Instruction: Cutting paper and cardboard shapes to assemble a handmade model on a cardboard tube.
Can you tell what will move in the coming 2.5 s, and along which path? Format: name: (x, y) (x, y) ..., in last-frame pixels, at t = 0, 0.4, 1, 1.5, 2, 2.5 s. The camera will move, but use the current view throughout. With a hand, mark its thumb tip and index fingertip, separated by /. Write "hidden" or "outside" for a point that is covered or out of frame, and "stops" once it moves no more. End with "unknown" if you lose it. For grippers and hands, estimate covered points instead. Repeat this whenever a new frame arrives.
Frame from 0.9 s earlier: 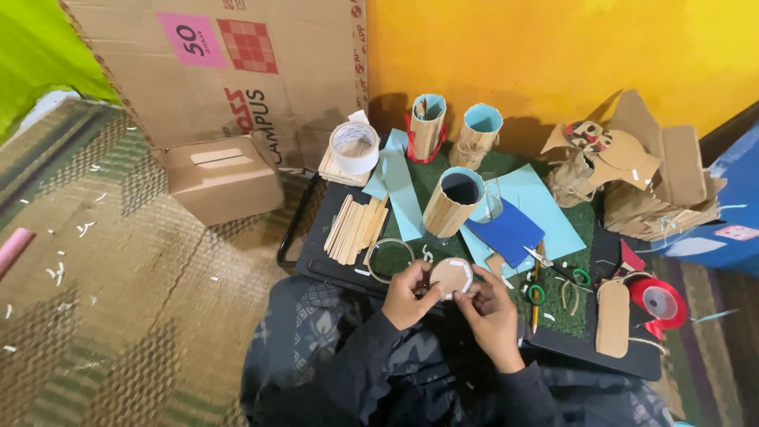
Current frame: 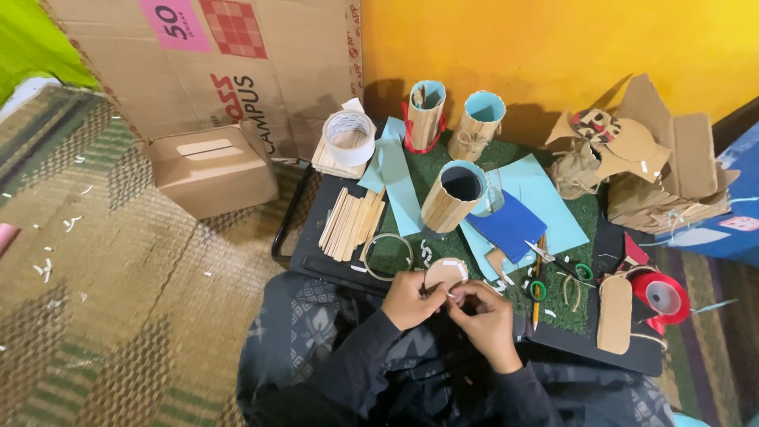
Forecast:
right hand: (450, 304)/(453, 295) (449, 304)/(454, 295) (455, 298)/(461, 294) (449, 304)/(450, 298) (463, 295)/(462, 293) (491, 295)/(496, 294)

